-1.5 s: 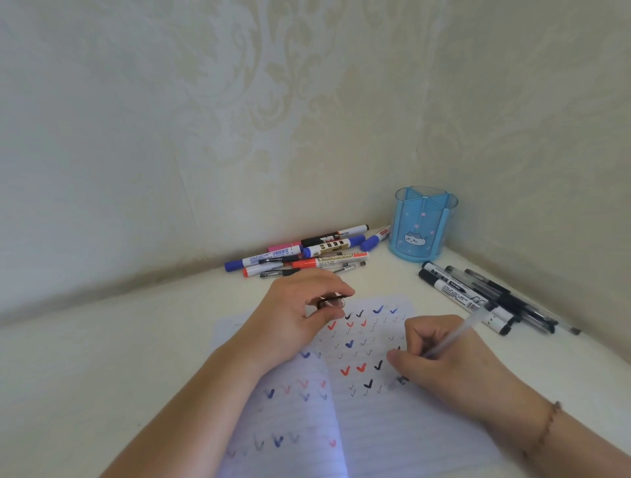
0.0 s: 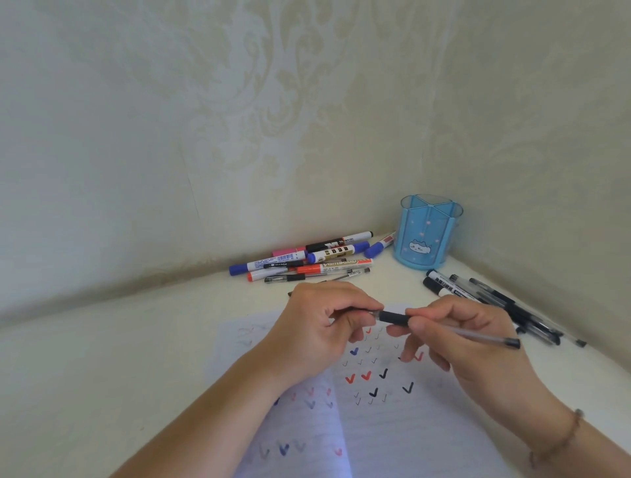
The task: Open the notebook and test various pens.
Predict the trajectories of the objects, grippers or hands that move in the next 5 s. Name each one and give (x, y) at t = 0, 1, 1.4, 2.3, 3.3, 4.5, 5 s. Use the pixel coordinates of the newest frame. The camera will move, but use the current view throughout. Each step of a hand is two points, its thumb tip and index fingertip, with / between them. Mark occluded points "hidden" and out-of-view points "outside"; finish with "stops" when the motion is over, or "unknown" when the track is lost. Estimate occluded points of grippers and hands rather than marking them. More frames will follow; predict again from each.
clear gel pen with black grip: (434, 327) outside hidden hidden hidden hidden hidden
clear gel pen with black grip: (337, 278) (337, 278) (337, 278) (337, 278) (326, 283) (431, 321) (474, 348)
right hand: (410, 323)/(406, 323) outside outside (442, 239)/(435, 257) (377, 346)/(370, 298) (386, 316)/(401, 327) (420, 353)/(458, 373)

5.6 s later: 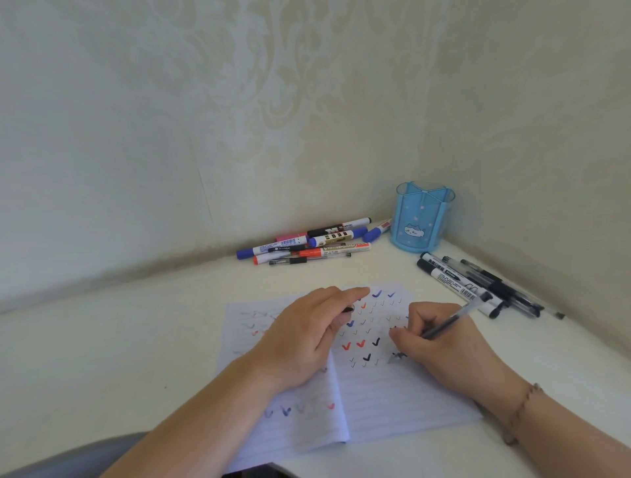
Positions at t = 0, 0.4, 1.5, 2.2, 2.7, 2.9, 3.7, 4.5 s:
clear gel pen with black grip: (449, 322) (454, 311) (482, 247) hidden hidden hidden hidden hidden
clear gel pen with black grip: (298, 247) (298, 247) (298, 247) (299, 248) (300, 248) (308, 250) (422, 286) (461, 318)
left hand: (348, 310)/(366, 286) (348, 313)/(356, 302) (366, 328)/(347, 294) (308, 265)/(304, 246) (297, 258)/(291, 253) (299, 248)/(301, 247) (363, 294)/(375, 282) (351, 297)/(369, 284)
right hand: (392, 330)/(430, 348) (400, 317)/(408, 317) (464, 262)/(453, 264) (433, 257)/(440, 255) (407, 275)/(412, 274) (400, 273)/(406, 275) (406, 270)/(387, 268) (407, 328)/(442, 341)

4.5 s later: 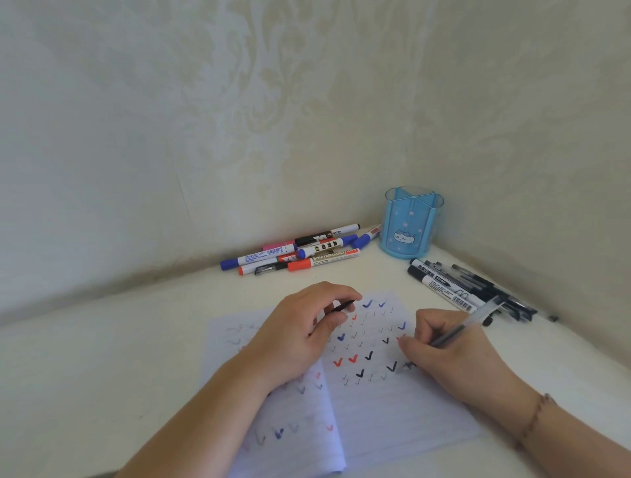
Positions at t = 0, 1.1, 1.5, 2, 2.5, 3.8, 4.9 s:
clear gel pen with black grip: (456, 330) (432, 316) (414, 319) (466, 272) (472, 276) hidden hidden
red whiteboard marker: (323, 259) (323, 259) (323, 259) (323, 259) (323, 259) (402, 331) (456, 330)
left hand: (342, 310)/(360, 295) (350, 311)/(362, 301) (348, 310)/(364, 304) (370, 315)/(369, 276) (314, 286)/(302, 260) (377, 330)/(374, 327) (354, 318)/(358, 288)
right hand: (400, 340)/(437, 354) (411, 319)/(414, 311) (391, 327)/(391, 321) (427, 275)/(424, 278) (463, 284)/(474, 286) (381, 332)/(396, 332) (417, 333)/(452, 342)

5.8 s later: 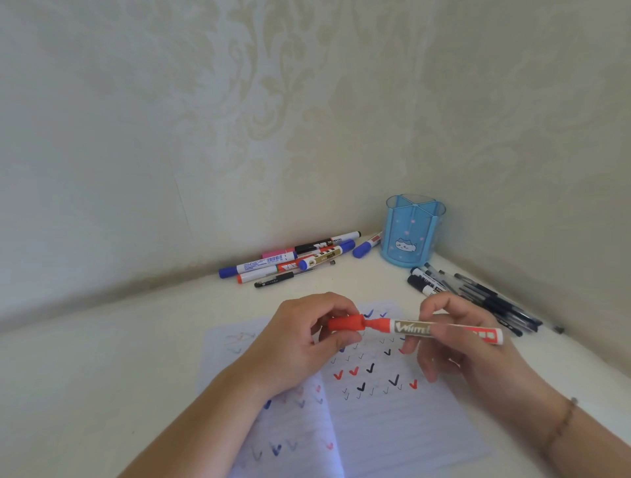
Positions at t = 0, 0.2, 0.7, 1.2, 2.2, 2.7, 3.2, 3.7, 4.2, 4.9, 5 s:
clear gel pen with black grip: (295, 274) (295, 274) (295, 274) (295, 274) (288, 283) (412, 336) (427, 352) (499, 325) (484, 329) (488, 329) (463, 330)
red whiteboard marker: (424, 329) (410, 330) (405, 327) (412, 319) (474, 281) (482, 287) stops
left hand: (362, 336)/(361, 318) (365, 339)/(366, 321) (370, 330)/(374, 316) (374, 329)/(376, 311) (265, 287)/(267, 283) (351, 320)/(366, 325) (380, 338)/(373, 340) (342, 316)/(361, 307) (356, 339)/(367, 313) (355, 331)/(365, 310) (357, 331)/(363, 309)
right hand: (426, 325)/(430, 322) (420, 333)/(415, 327) (416, 334)/(406, 330) (404, 340)/(398, 322) (481, 286)/(486, 280) (380, 355)/(391, 340) (377, 333)/(406, 357) (456, 320)/(433, 317) (419, 345)/(457, 359) (426, 333)/(432, 329) (422, 326)/(412, 320)

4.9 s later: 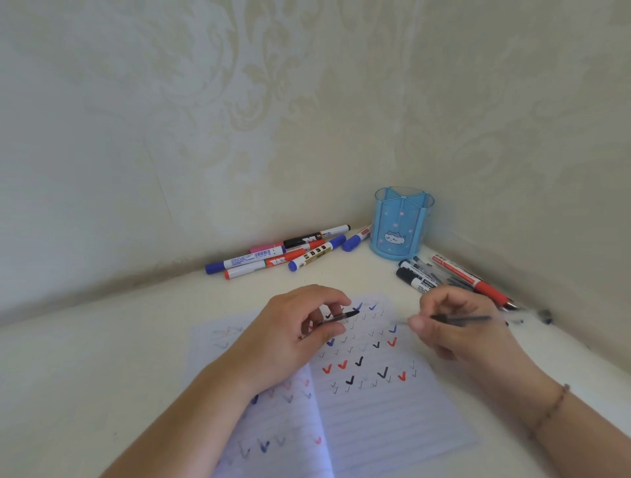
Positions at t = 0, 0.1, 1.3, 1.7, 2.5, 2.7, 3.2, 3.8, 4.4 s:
clear gel pen with black grip: (473, 319) (449, 321) (409, 323) (465, 242) hidden hidden hidden hidden hidden
blue-capped marker with gold label: (360, 238) (360, 238) (360, 238) (360, 238) hidden hidden hidden (301, 264) (360, 307)
left hand: (344, 324)/(353, 304) (346, 325)/(351, 302) (360, 327)/(363, 317) (317, 287)/(309, 266) (304, 289)/(300, 270) (304, 289)/(299, 269) (304, 287)/(302, 273) (316, 266)/(323, 290) (346, 320)/(345, 298)
right hand: (413, 325)/(420, 321) (410, 319)/(400, 312) (386, 339)/(391, 329) (464, 264)/(459, 257) (359, 250)/(357, 243) (349, 245)/(349, 239) (362, 241)/(361, 248) (319, 307)/(319, 302) (346, 298)/(353, 311)

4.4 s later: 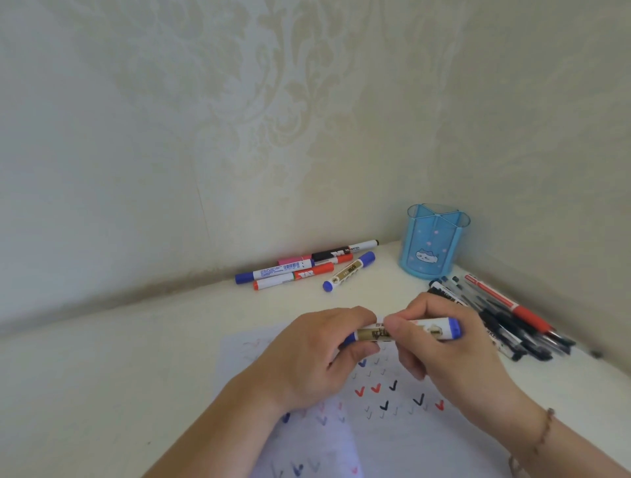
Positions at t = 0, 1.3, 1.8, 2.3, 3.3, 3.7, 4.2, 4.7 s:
blue-capped marker with gold label: (402, 331) (448, 390) (433, 396) (460, 355) (425, 333) (423, 334) (415, 312) (297, 289)
left hand: (384, 343)/(381, 318) (361, 331)/(350, 297) (360, 322)/(371, 306) (363, 330)/(371, 314) (374, 323)/(386, 315) (362, 324)/(381, 318) (368, 321)/(377, 304) (175, 364)/(192, 317)
right hand: (389, 320)/(394, 334) (382, 381)/(427, 403) (383, 393)/(423, 412) (406, 345)/(431, 350) (424, 330)/(408, 316) (428, 329)/(401, 317) (459, 303)/(446, 294) (355, 235)/(336, 251)

